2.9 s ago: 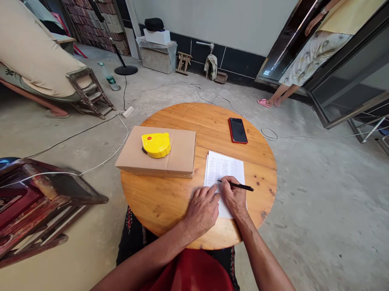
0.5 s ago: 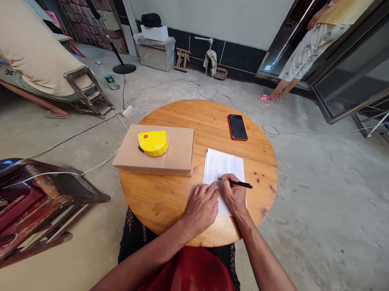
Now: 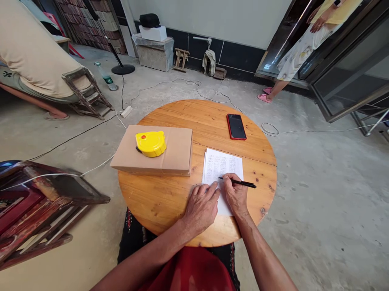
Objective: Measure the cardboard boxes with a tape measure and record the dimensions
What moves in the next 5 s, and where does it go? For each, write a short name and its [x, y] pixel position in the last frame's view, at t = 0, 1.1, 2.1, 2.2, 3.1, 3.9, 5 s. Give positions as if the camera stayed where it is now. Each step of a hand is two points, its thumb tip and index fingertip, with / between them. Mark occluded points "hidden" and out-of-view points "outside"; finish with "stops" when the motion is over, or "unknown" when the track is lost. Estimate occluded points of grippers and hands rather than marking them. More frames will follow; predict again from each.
black pen: [239, 182] [237, 182] [233, 182] [230, 179] [218, 175] stops
yellow tape measure: [151, 143] [151, 143] [151, 143] [151, 143] [151, 143] [151, 143] [166, 144]
left hand: [216, 202]/[222, 191] [216, 202]/[221, 191] [215, 202]/[221, 193] [215, 202]/[221, 195] [209, 204]/[216, 201] [216, 208]/[220, 194] [124, 152]/[132, 142]
right hand: [226, 177]/[223, 180] [225, 178]/[222, 181] [230, 176]/[228, 166] [230, 174]/[225, 162] [242, 213]/[241, 201] [243, 214]/[245, 203] [152, 156]/[164, 132]

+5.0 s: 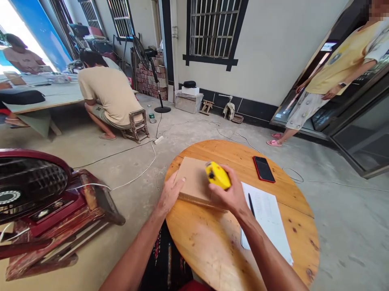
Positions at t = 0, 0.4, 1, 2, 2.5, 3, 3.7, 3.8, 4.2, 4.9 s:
yellow tape measure: [218, 176] [278, 230] [289, 267] outside [297, 274] [287, 206] [282, 200] [281, 201] [286, 206] [286, 206]
brown cardboard box: [199, 184] [211, 210] [219, 203] [219, 203] [219, 203] [221, 205] stops
left hand: [185, 177]/[187, 170] [181, 226]/[175, 211] [199, 256]/[199, 245] [182, 258]/[171, 264] [190, 229]/[189, 232] [219, 220]/[224, 210] stops
right hand: [210, 184]/[218, 167] [292, 235]/[280, 216] outside/[273, 246] outside unknown

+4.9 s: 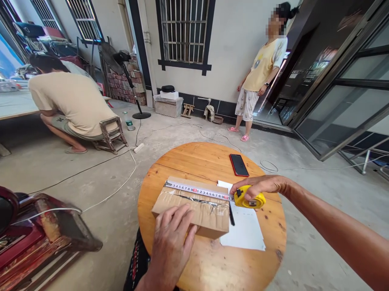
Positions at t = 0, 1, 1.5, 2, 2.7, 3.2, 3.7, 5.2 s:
yellow tape measure: [250, 197] [259, 266] [235, 269] [228, 277] hidden hidden [212, 251] [199, 247]
brown cardboard box: [192, 208] [190, 192] [190, 193] [189, 193] [189, 189] [183, 172] [185, 184] [185, 183]
left hand: [191, 222]/[195, 212] [195, 201]/[196, 198] [177, 208]/[182, 202] [178, 207]/[182, 203] [177, 192]/[181, 188] [181, 161]/[180, 156] [171, 173]/[171, 164] [167, 187]/[167, 177]
right hand: [248, 200]/[232, 198] [255, 250]/[235, 238] [228, 248]/[217, 245] [226, 260]/[215, 257] unknown

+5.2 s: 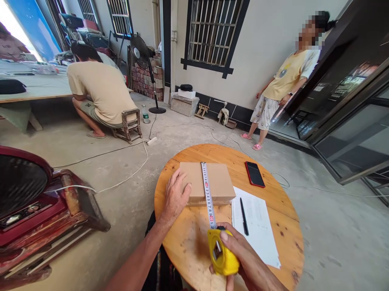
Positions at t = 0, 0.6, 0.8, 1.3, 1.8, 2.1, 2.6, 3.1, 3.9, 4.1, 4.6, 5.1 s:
yellow tape measure: [222, 251] [223, 251] [229, 261] outside outside outside outside outside [250, 223] [244, 197] [243, 196] [242, 257]
brown cardboard box: [205, 184] [205, 183] [205, 183] [205, 183] [205, 183] [205, 183] [205, 183] [205, 183] [205, 183] [205, 181] [207, 181] [202, 198]
left hand: [187, 184]/[188, 175] [187, 183]/[188, 174] [185, 178]/[184, 168] [197, 178]/[195, 175] [213, 199]/[210, 193] [225, 227]/[223, 221] [220, 251]/[223, 249] [216, 259]/[218, 266] [177, 189]/[170, 179] [184, 185]/[174, 175] [188, 188]/[186, 176] [172, 217]/[169, 198]
right hand: [220, 231]/[211, 229] [220, 235]/[212, 228] [229, 251]/[217, 233] outside/[224, 280] outside/[226, 272] outside/[225, 264] outside/[222, 269] outside/[216, 264] [252, 227]/[239, 211] [246, 198]/[239, 190] [243, 192]/[236, 189] [246, 273]/[229, 236]

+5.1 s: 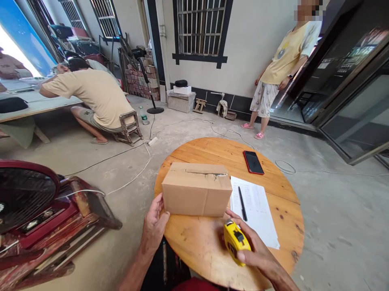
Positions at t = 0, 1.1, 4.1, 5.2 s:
black pen: [242, 204] [242, 204] [242, 204] [312, 228]
yellow tape measure: [236, 242] [242, 225] [199, 175] [199, 175]
brown cardboard box: [197, 190] [195, 193] [192, 183] [192, 183]
left hand: [170, 210]/[166, 192] [163, 205]/[157, 191] [234, 243]/[244, 238] [235, 242]/[242, 240]
right hand: [239, 255]/[225, 223] [236, 249]/[231, 198] unknown

